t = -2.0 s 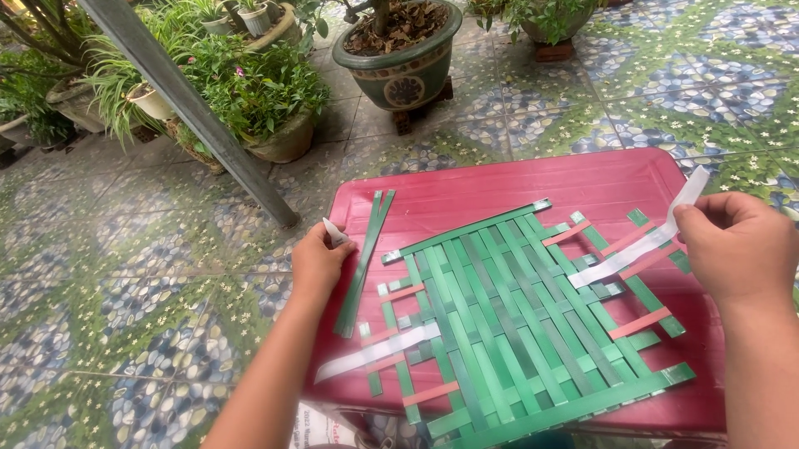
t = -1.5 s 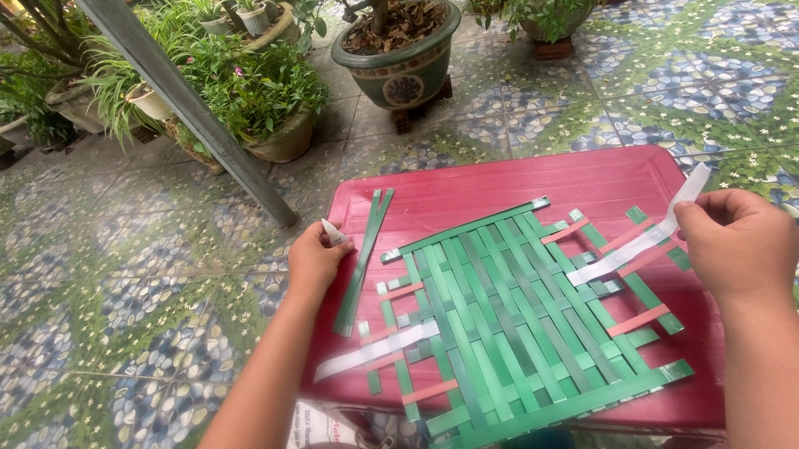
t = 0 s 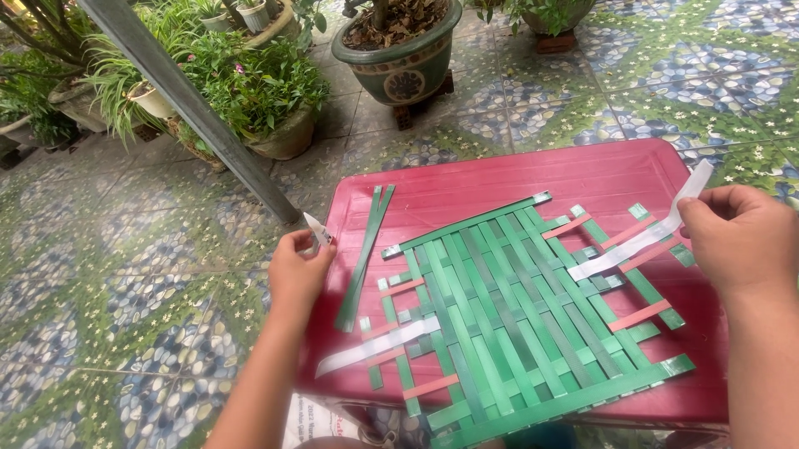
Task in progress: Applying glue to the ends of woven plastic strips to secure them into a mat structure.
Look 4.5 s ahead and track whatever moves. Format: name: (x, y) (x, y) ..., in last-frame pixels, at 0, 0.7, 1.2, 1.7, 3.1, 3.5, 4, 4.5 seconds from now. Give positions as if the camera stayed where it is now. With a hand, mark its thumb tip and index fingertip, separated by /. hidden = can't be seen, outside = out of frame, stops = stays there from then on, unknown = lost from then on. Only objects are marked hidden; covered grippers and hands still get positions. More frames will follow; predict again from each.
left hand: (333, 250)/(311, 238) (318, 358)/(316, 364) (360, 293)/(365, 315) (397, 285)/(397, 312) (407, 288)/(406, 293) (412, 276)/(410, 290) (405, 285)/(409, 285) (407, 285)/(408, 278)
right hand: (689, 205)/(684, 211) (690, 204)/(687, 208) (685, 189)/(680, 189) (691, 198)/(683, 195) (594, 233)/(581, 221) (640, 236)/(619, 217) (535, 263)/(521, 251) (430, 290)/(432, 281)

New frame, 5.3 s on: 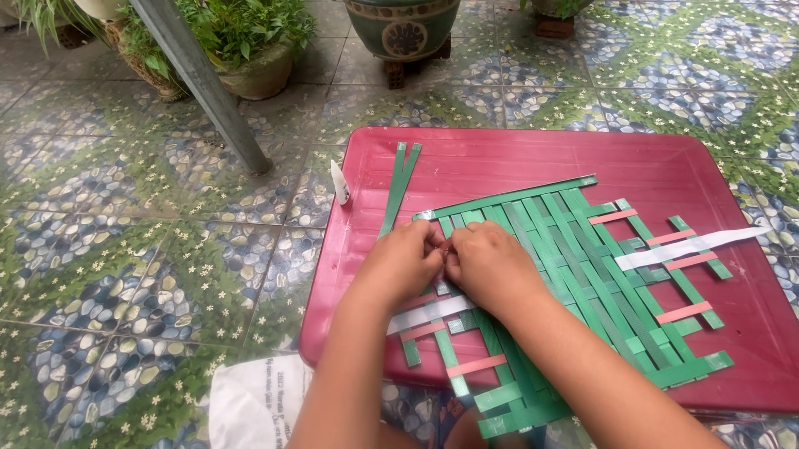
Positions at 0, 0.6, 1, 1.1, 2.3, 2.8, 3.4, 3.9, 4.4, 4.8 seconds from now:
left hand: (441, 256)/(438, 253) (442, 256)/(441, 253) (443, 259)/(442, 257) (443, 260)/(442, 258) (453, 274)/(444, 247) (454, 272)/(445, 247) (462, 281)/(444, 246) (460, 284)/(445, 248) (463, 284)/(444, 250) (469, 276)/(446, 250)

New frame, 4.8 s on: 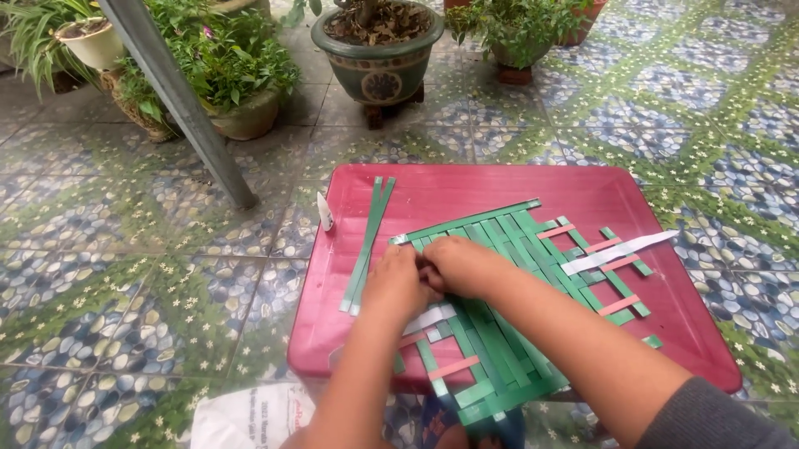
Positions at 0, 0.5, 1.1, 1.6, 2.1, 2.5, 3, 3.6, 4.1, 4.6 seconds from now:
green woven plastic strip mat: (512, 306) (504, 299) (514, 294) (524, 277) (527, 271) (526, 274) stops
left hand: (437, 287)/(418, 266) (436, 289)/(417, 256) (414, 266)/(413, 264) (424, 276)/(417, 262) (464, 353)/(467, 302) (463, 364)/(464, 316) (464, 365)/(461, 324) stops
right hand: (431, 274)/(431, 271) (516, 291)/(520, 278) (612, 315)/(621, 312) (618, 261)/(620, 252) (513, 316)/(504, 300) (481, 326)/(483, 319) (468, 325)/(488, 328) stops

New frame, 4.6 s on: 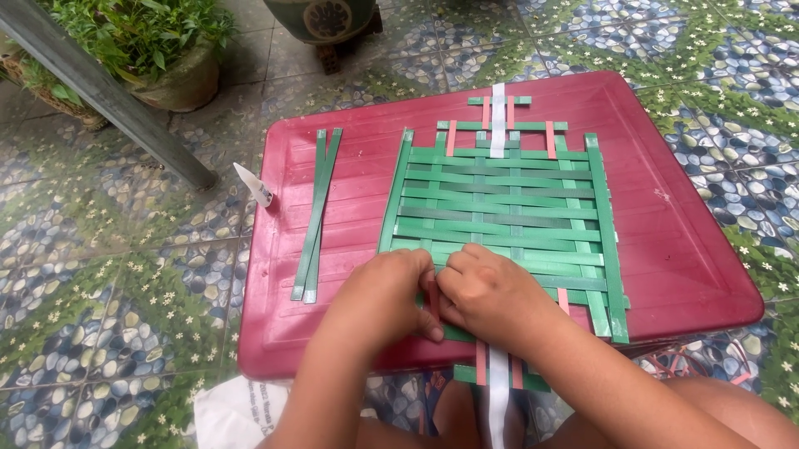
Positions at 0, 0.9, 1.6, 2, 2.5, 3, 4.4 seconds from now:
left hand: (435, 345)/(422, 299) (435, 345)/(421, 300) (435, 346)/(429, 292) (436, 347)/(429, 293) (436, 347)/(427, 294) (438, 347)/(437, 284) (437, 346)/(429, 287)
right hand: (435, 290)/(459, 295) (433, 288)/(458, 296) (439, 288)/(461, 296) (433, 287)/(458, 294) (436, 280)/(456, 290) (447, 268)/(455, 275) (468, 299)/(470, 305)

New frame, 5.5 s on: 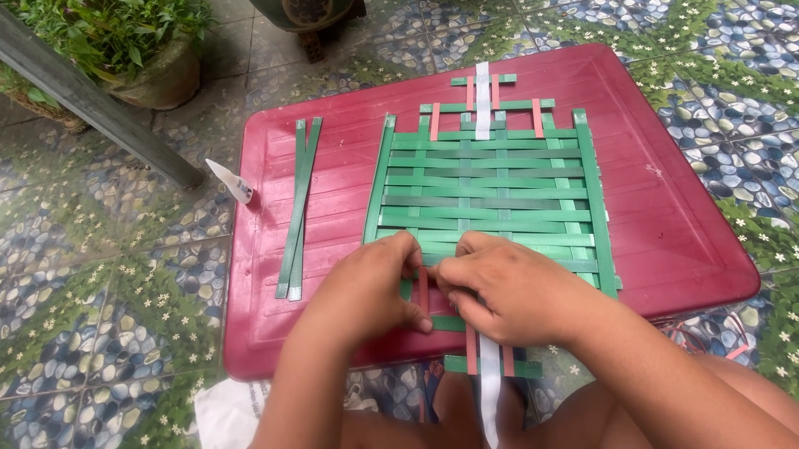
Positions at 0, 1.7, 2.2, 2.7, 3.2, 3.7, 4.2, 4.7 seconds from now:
right hand: (458, 293)/(461, 303) (473, 236)/(464, 243) (435, 308)/(433, 310) (402, 349)/(392, 352) (439, 291)/(422, 296) (427, 357)/(397, 370) (408, 372)/(405, 379) (393, 358)/(382, 353)

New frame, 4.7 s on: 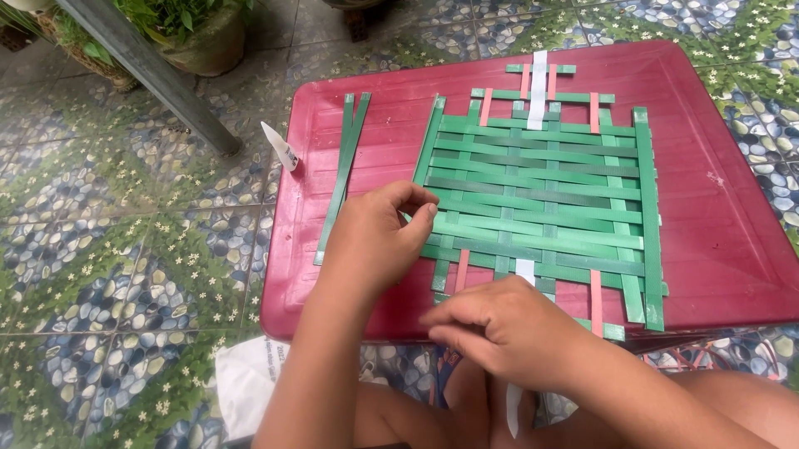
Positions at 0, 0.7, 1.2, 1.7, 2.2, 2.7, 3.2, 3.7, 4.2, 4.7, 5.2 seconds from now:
small white glue bottle: (283, 150) (283, 150) (283, 150) (283, 150) (283, 150) (280, 147) (512, 217) (508, 225) (497, 232) (497, 230) (552, 222)
translucent glue bottle cap: (270, 131) (270, 131) (270, 131) (270, 131) (270, 131) (270, 134) (499, 203) (494, 204) (464, 201) (391, 193) hidden
left hand: (426, 210)/(434, 210) (451, 276)/(456, 235) (454, 297)/(461, 249) (456, 298)/(460, 250) (399, 196)/(390, 189) (291, 153)/(289, 156) (525, 232)/(522, 210) (511, 210)/(517, 204) (444, 183)/(454, 179) (399, 201)/(394, 197) (439, 248)/(435, 219)
right hand: (433, 333)/(422, 327) (498, 249)/(487, 239) (491, 266)/(490, 265) (491, 267)/(485, 267) (499, 257)/(486, 248) (510, 245)/(493, 237) (505, 240)/(496, 216) (491, 248)/(487, 232) (488, 254)/(482, 241) (490, 251)/(482, 241) (556, 243)/(539, 228)

